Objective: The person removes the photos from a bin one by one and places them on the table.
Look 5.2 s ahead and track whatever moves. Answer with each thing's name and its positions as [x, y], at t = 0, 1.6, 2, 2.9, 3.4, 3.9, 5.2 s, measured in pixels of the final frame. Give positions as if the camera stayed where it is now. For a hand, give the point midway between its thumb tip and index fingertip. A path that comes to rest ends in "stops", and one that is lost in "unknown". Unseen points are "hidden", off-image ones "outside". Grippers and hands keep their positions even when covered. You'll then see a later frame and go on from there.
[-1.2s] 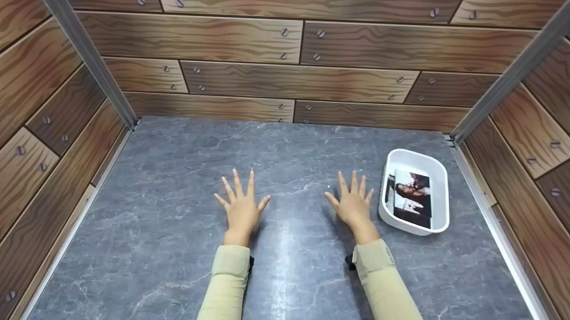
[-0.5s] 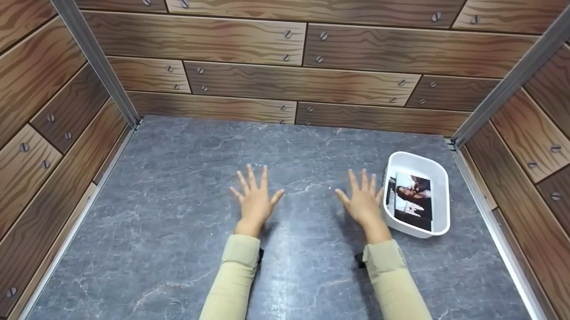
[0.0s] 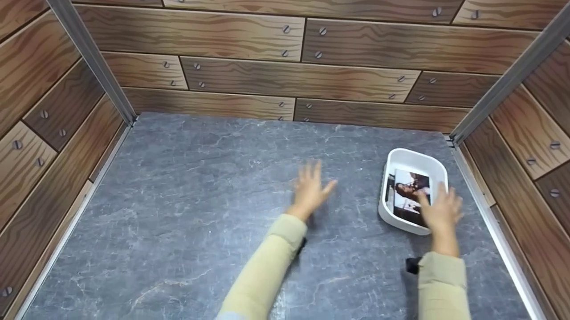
white plastic bin: [414, 191] [411, 191] [390, 187] [322, 182] [298, 191] stops
color photo of a long-haired woman: [411, 192] [409, 192] [388, 188] [323, 183] [301, 189] [301, 189] [293, 191]
left hand: [333, 174] [386, 196] [369, 192] [301, 192] [279, 199] stops

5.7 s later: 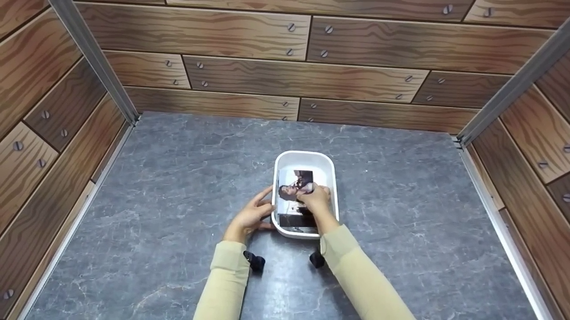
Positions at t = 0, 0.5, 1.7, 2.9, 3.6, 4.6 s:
color photo of a long-haired woman: [296, 192] [294, 188] [357, 167] stops
right hand: [311, 196] [313, 189] [376, 175] [376, 166] [316, 187] [313, 195]

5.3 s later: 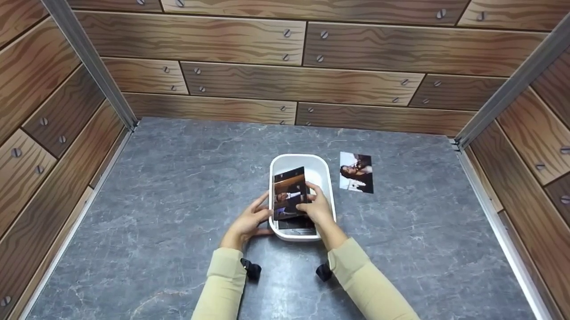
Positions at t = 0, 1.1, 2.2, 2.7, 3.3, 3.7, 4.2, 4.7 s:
color photo of a man in a suit: [290, 193] [363, 159] [391, 175] [382, 175] stops
right hand: [310, 198] [383, 172] [408, 188] [402, 186] [396, 164] [347, 169] [312, 191] [308, 202]

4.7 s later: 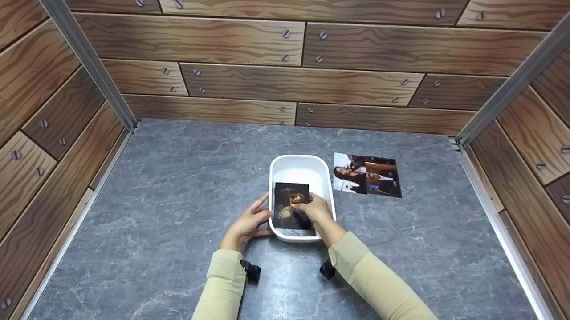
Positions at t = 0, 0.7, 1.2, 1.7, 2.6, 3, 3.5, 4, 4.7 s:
dark photo of a figure in yellow: [293, 205] [292, 204] [291, 200] [310, 176] [419, 173] [423, 184] [417, 182] stops
right hand: [308, 203] [311, 201] [310, 202] [332, 184] [431, 185] [438, 195] [436, 193] [430, 176] [345, 175]

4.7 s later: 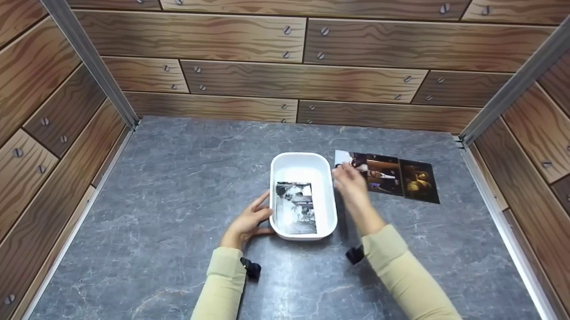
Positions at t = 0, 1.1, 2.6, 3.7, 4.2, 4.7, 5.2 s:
black-and-white outdoor scene photo: [296, 208] [293, 207] [315, 178] hidden [462, 211] stops
right hand: [347, 173] [313, 201] [338, 190] unknown

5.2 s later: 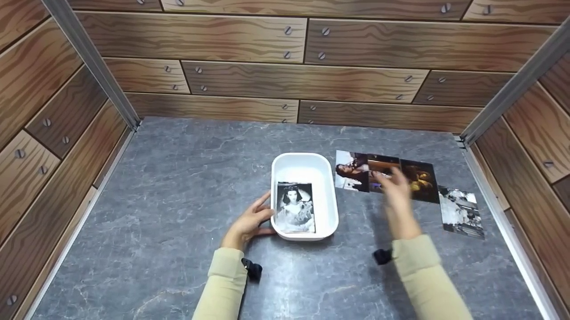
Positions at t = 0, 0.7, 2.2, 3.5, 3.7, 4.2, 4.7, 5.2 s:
black-and-white portrait photo of a woman: [295, 207] [295, 207] [294, 205] [371, 211] [364, 217] [360, 220] stops
right hand: [390, 175] [314, 192] [314, 200] [394, 212] [387, 217] [383, 219] [378, 196] [323, 196]

